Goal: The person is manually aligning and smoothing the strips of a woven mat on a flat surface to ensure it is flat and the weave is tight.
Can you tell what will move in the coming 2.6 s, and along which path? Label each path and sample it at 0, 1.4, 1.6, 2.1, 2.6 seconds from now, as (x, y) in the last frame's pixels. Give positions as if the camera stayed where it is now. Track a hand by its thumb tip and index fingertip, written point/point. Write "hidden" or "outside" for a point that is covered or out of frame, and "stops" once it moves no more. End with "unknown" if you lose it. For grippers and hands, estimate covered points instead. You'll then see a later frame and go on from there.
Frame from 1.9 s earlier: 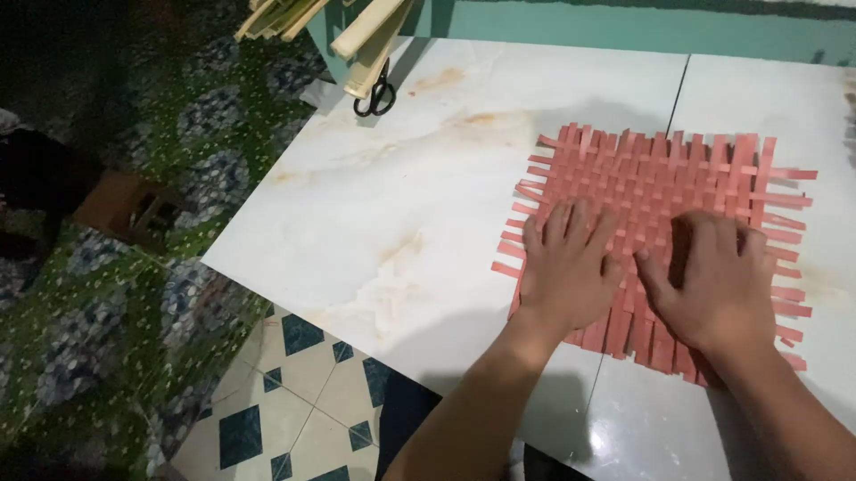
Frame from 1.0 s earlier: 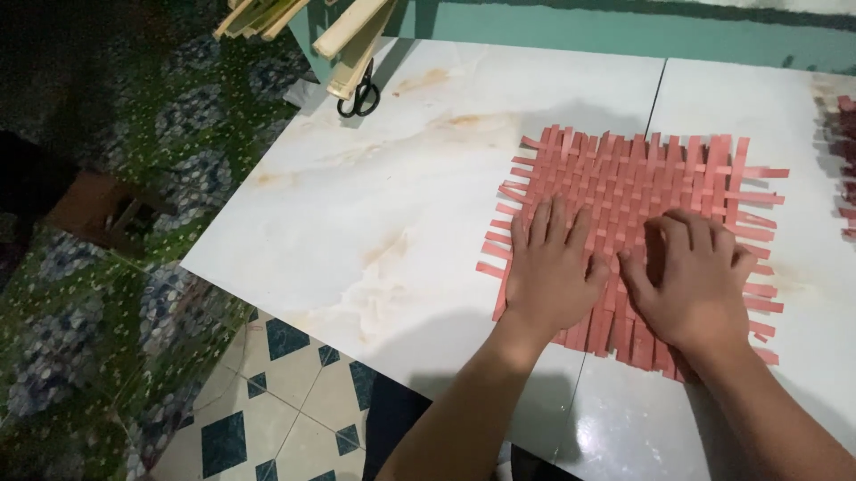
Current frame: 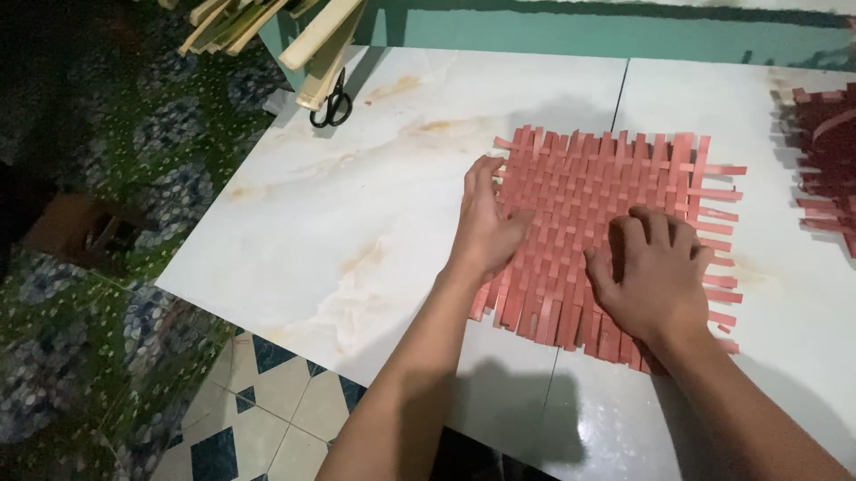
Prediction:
left hand: (525, 210)/(503, 160) (565, 247)/(554, 205) (563, 248)/(561, 215) stops

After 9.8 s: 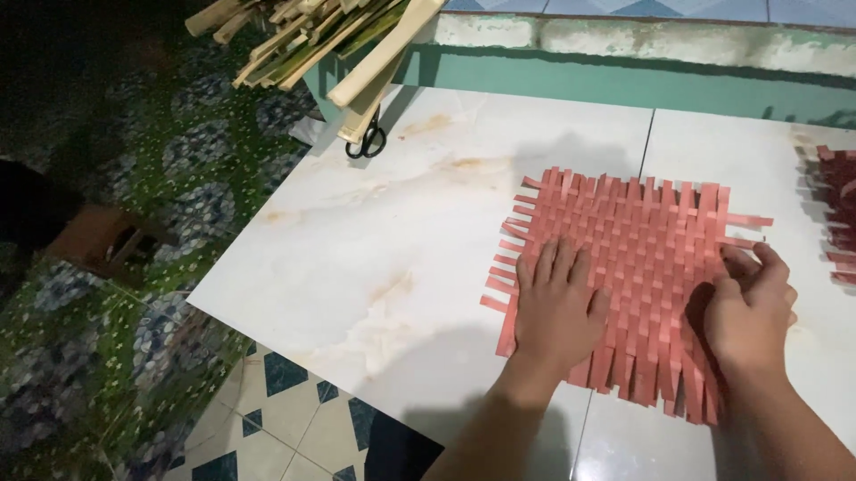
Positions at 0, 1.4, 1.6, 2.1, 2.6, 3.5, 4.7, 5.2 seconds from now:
left hand: (604, 289)/(587, 252) (593, 288)/(575, 255) (597, 290)/(580, 254) (617, 292)/(575, 248) (616, 294)/(584, 247) (618, 293)/(587, 246) (548, 249)/(532, 207) (527, 248)/(531, 209)
right hand: (728, 280)/(753, 249) (742, 274)/(744, 277) (656, 298)/(678, 267) (657, 296)/(690, 262) (659, 300)/(685, 263) (667, 299)/(686, 268) (725, 261)/(738, 247) (751, 265)/(737, 246)

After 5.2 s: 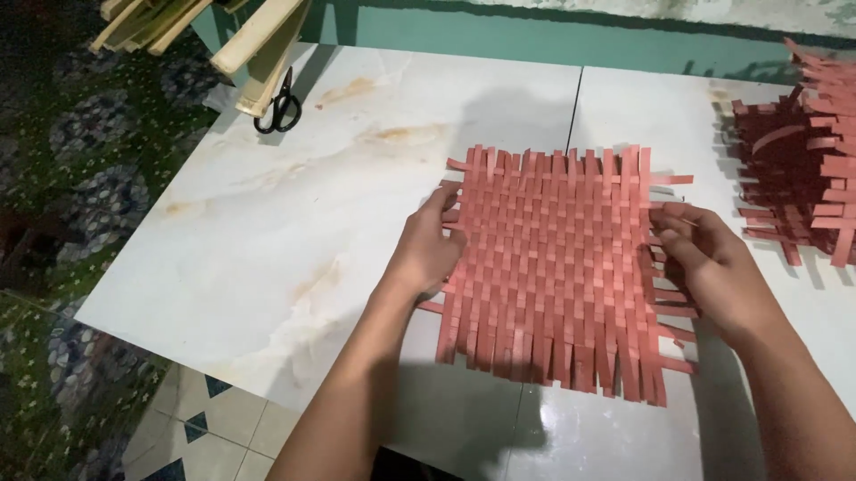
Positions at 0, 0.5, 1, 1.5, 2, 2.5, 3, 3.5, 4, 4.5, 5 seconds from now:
left hand: (457, 230)/(460, 186) (433, 243)/(452, 230) (442, 239)/(461, 228) (433, 249)/(455, 231) (436, 254)/(465, 248) (436, 254)/(466, 245) (435, 254)/(469, 244) (431, 258)/(465, 244) (432, 260)/(464, 245) (438, 263)/(465, 247) (401, 271)/(417, 280)
right hand: (675, 234)/(663, 214) (707, 240)/(681, 253) (721, 238)/(684, 243) (745, 249)/(714, 257) (699, 260)/(676, 266) (681, 264)/(665, 292) (687, 255)/(664, 274) (673, 243)/(661, 267) (679, 239)/(664, 265) (691, 260)/(664, 272) (819, 356)/(788, 357)

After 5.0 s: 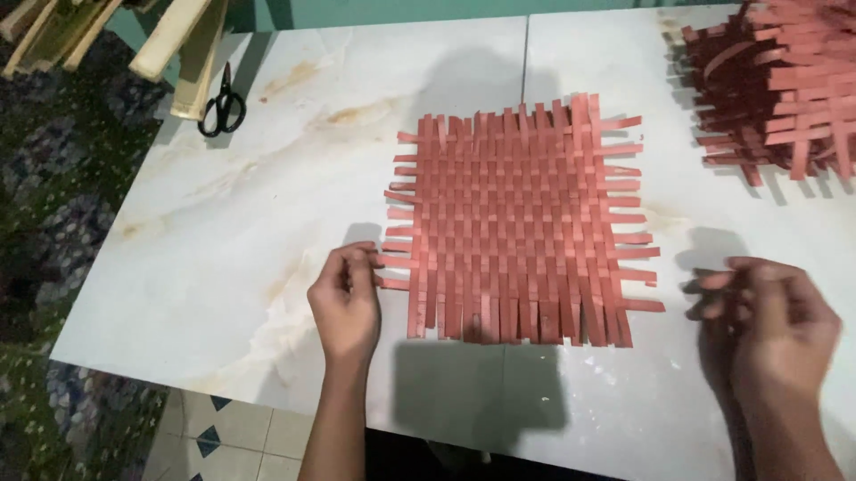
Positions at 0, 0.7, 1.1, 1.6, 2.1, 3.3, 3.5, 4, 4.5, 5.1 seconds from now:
small red strip scrap: (650, 283) (647, 280) (706, 274) (709, 291) hidden hidden hidden hidden hidden hidden
right hand: (758, 263)/(732, 270) (675, 292)/(653, 277) (721, 281)/(718, 269) (748, 290)/(753, 275) (730, 286)/(725, 292) (758, 291)/(750, 280) (761, 299)/(750, 286) (775, 291)/(770, 282) (776, 280)/(766, 283) (777, 285)/(782, 268)

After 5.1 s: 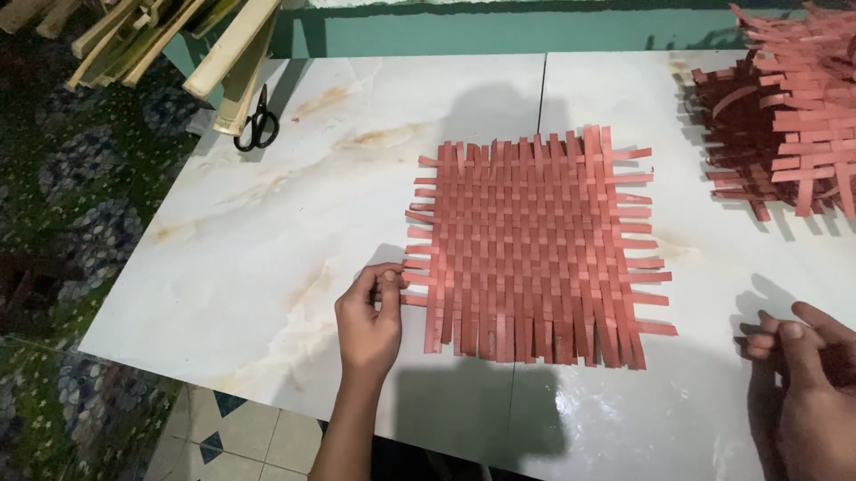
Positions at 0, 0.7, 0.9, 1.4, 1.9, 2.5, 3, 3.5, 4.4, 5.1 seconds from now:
left hand: (388, 274)/(404, 272) (389, 273)/(406, 272) (389, 274)/(405, 272) (389, 274)/(405, 272) (389, 274)/(406, 272) (390, 274)/(406, 273) (389, 277)/(405, 274) (384, 278)/(403, 276) (356, 310)/(362, 295) outside/(556, 462)
right hand: (794, 324)/(799, 308) (787, 321)/(785, 320) (792, 321)/(783, 314) (802, 322)/(788, 316) (806, 349)/(803, 313) (794, 329)/(798, 317) (786, 330)/(781, 325) (764, 319)/(748, 321) (757, 437)/(743, 421) (763, 440)/(749, 454)

